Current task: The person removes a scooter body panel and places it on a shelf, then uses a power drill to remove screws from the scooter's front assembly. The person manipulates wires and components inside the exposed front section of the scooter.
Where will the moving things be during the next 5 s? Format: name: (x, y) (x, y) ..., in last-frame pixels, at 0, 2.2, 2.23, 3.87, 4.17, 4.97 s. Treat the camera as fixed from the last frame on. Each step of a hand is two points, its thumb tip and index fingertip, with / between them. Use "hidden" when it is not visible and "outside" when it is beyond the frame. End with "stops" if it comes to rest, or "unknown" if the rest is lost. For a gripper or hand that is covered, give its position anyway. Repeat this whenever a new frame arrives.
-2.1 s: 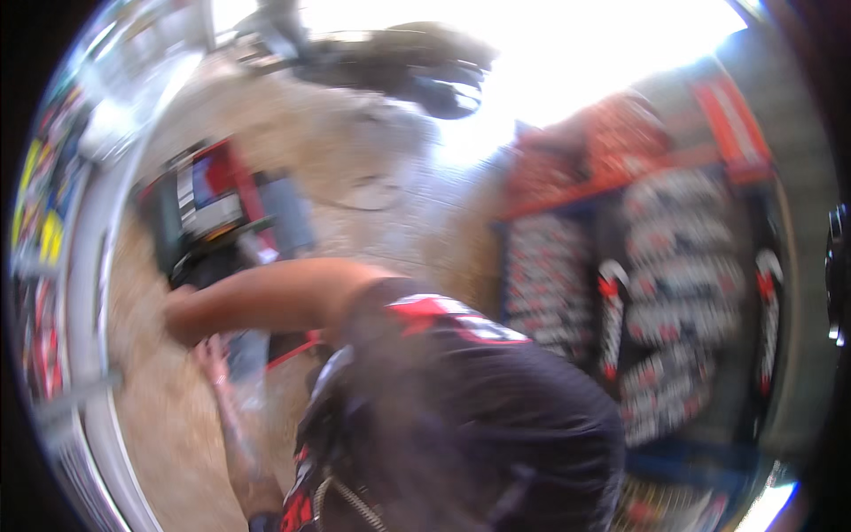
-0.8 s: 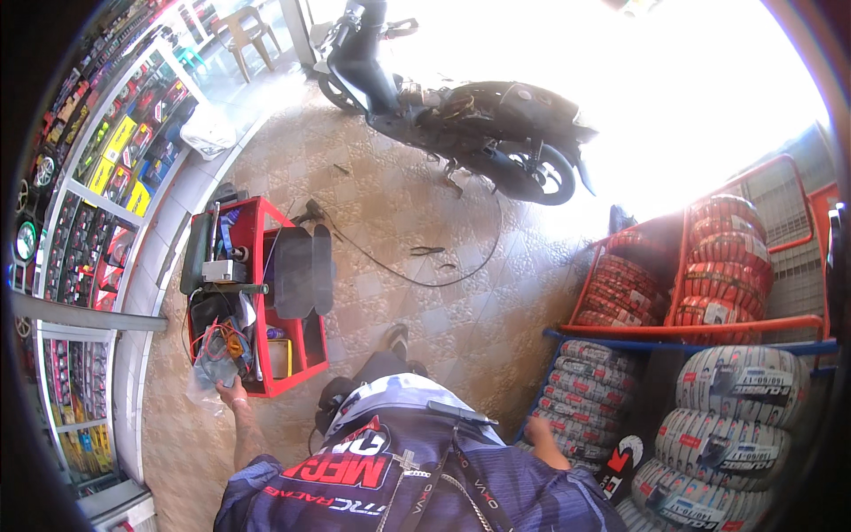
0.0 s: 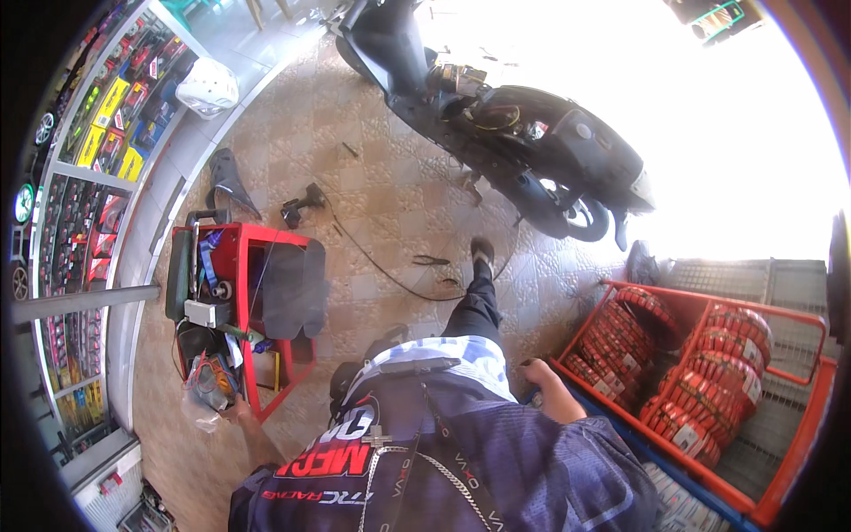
scooter handlebar with speedometer: (372, 8) outside outside outside outside outside
left hand: (237, 394)/(219, 411) (451, 255)/(413, 280) (453, 256)/(415, 281) (326, 59)/(309, 70) (322, 24)/(312, 40) (331, 22)/(333, 30)
right hand: (518, 369)/(523, 366) outside outside outside outside (331, 4)/(339, 2)

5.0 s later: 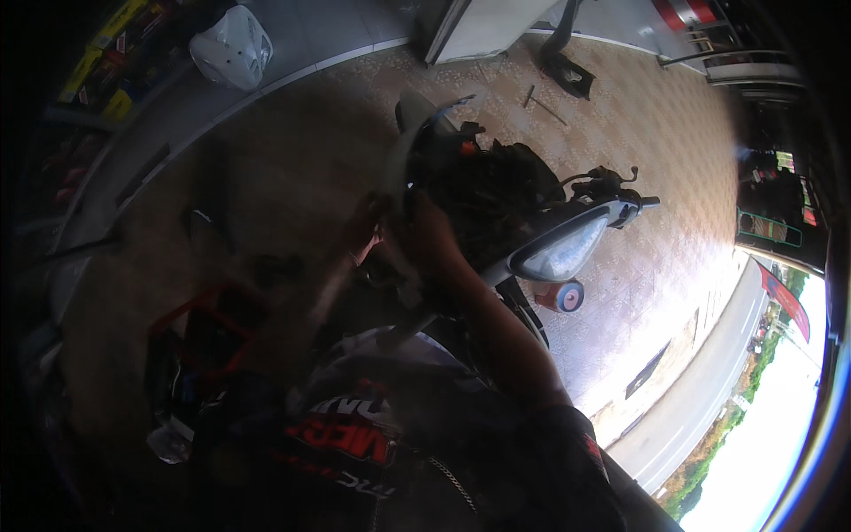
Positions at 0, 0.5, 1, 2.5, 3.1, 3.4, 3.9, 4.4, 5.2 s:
white scooter body panel: (402, 166) (418, 162) (431, 156) (408, 199) (411, 206) (414, 199) (412, 201) (415, 196) (418, 182)
left hand: (384, 201)/(382, 191) (395, 199)/(391, 175) (405, 188)/(408, 173) (372, 240)/(383, 227) (376, 230)/(393, 220) (368, 241)/(392, 215) (383, 209)/(403, 206) (389, 200)/(414, 206) (394, 205)/(402, 191)
right hand: (393, 218)/(409, 203) (415, 229)/(429, 200) (427, 215)/(442, 195) (403, 240)/(411, 218) (403, 255)/(410, 226) (404, 257)/(409, 230) (450, 199)/(451, 192) (459, 194)/(455, 192) (460, 182)/(458, 178)

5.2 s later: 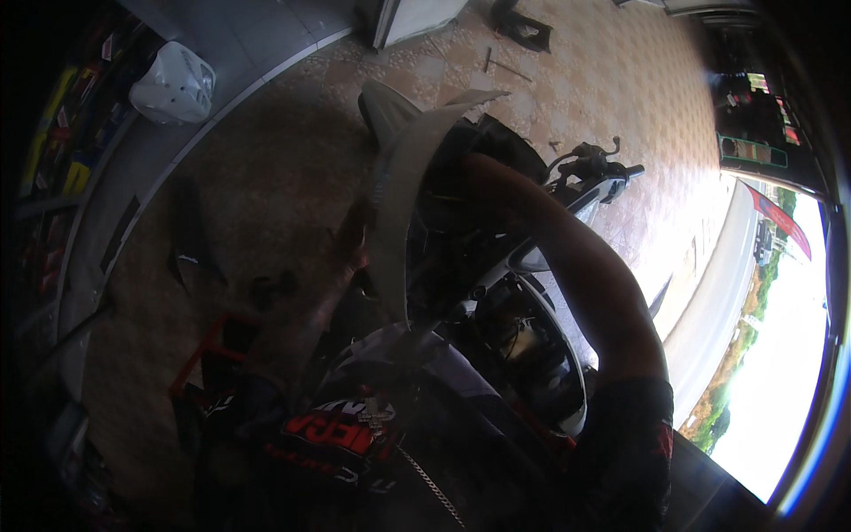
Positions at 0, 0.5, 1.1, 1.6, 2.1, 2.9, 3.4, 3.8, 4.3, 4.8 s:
white scooter body panel: (396, 193) (400, 190) (402, 191) (405, 186) (402, 184) (404, 183) (397, 182) (377, 185) (364, 195) (308, 225)
left hand: (377, 223)/(381, 205) (388, 219)/(393, 203) (385, 208)/(393, 203) (374, 194)/(395, 191) (371, 196)/(391, 193) (376, 194)/(394, 191) (371, 193)/(392, 187) (351, 193)/(372, 189) (335, 212)/(348, 204) (287, 239)/(303, 229)
right hand: (439, 186)/(436, 180) (440, 185)/(430, 182) (442, 192)/(443, 183) (426, 176)/(428, 166) (422, 175)/(420, 167) (430, 168)/(429, 166) (436, 177)/(443, 172) (401, 208)/(418, 203) (381, 292)/(378, 261) (341, 304)/(339, 281)

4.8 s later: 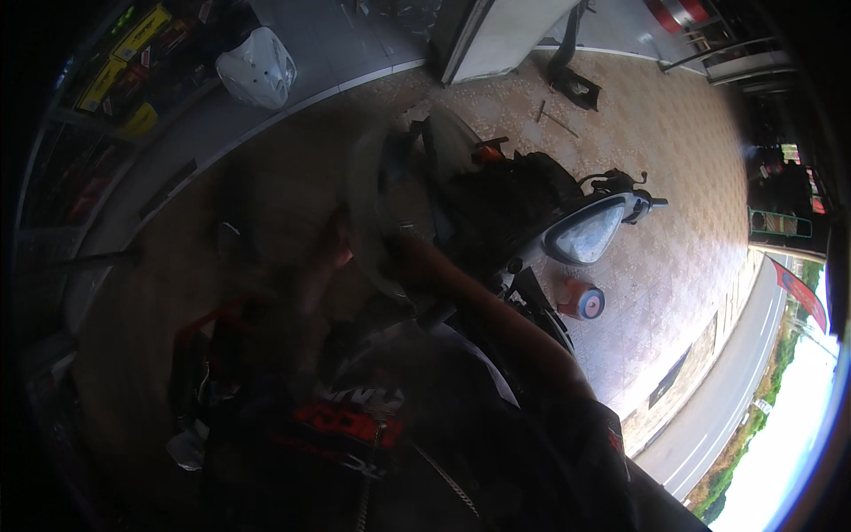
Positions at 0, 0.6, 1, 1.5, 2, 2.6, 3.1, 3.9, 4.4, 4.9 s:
white scooter body panel: (370, 199) (271, 220) (174, 178) hidden hidden hidden hidden hidden hidden hidden
bunch of keys: hidden hidden hidden hidden hidden hidden hidden (187, 211) (210, 308) (328, 444)
left hand: (347, 207)/(363, 204) (259, 250)/(270, 233) (190, 234)/(203, 226) (198, 290)/(205, 285) (218, 268)/(229, 264) (218, 270)/(243, 262) (231, 240)/(242, 261) (279, 270)/(318, 299) (364, 288)/(408, 279) (419, 308)/(441, 269)
right hand: (386, 268)/(387, 249) (323, 287)/(311, 269) (223, 195)/(215, 179) unknown

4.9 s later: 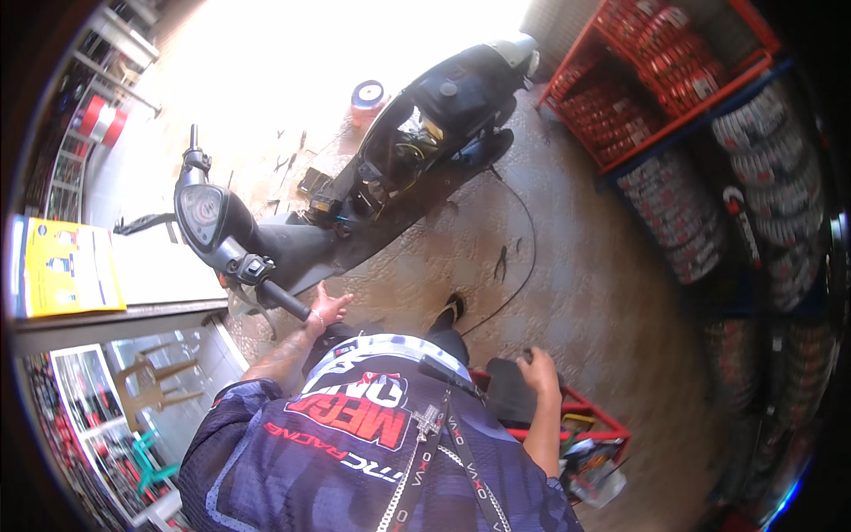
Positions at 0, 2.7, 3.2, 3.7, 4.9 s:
scooter handlebar with speedometer: (213, 226) (216, 243) (212, 192) (219, 192) (257, 128)
bunch of keys: (528, 355) hidden hidden hidden (241, 201)
left hand: (351, 297)/(321, 283) (564, 232)/(562, 275) (560, 231)/(562, 272) (565, 231)/(568, 272) (564, 226)/(568, 267)
right hand: (520, 360)/(530, 349) (208, 161)/(185, 159) (265, 132)/(265, 130) (266, 139)/(264, 134) (233, 209)/(224, 210)

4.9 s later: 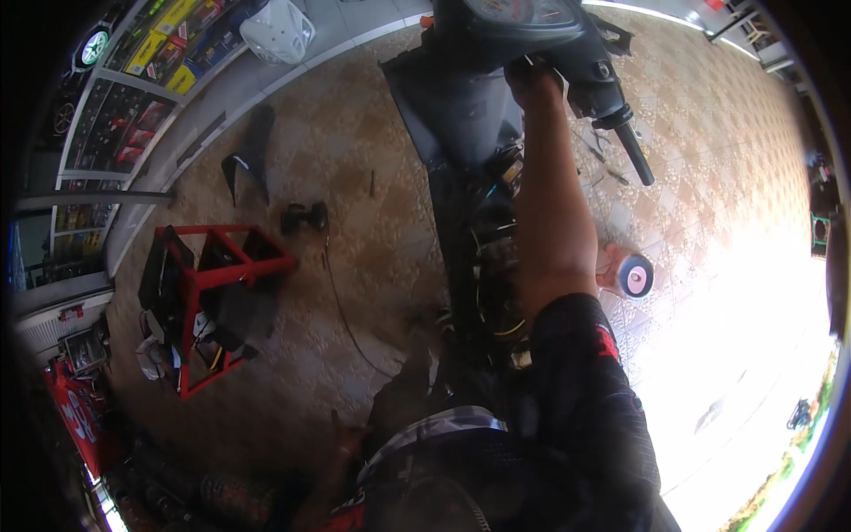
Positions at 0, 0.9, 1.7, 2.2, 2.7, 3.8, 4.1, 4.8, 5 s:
scooter handlebar with speedometer: (519, 24) (519, 24) (519, 24) (519, 24) (519, 24) (610, 107) (618, 109) hidden hidden
bunch of keys: (529, 64) hidden hidden (515, 69) (535, 91) hidden hidden hidden hidden
left hand: (368, 431)/(332, 413) (357, 424)/(321, 404) (358, 413)/(321, 393) (356, 414)/(320, 395) (359, 409)/(322, 390) (366, 418)/(332, 401) (370, 419)/(336, 402) (369, 427)/(337, 407) (377, 428)/(346, 407)
right hand: (518, 48)/(523, 37) (534, 38)/(529, 19) (529, 44)/(533, 41) (544, 60)/(534, 54) (558, 82)/(545, 77) (607, 132)/(619, 144) (617, 127)/(629, 140) (630, 130)/(637, 136) (631, 128)/(643, 131)

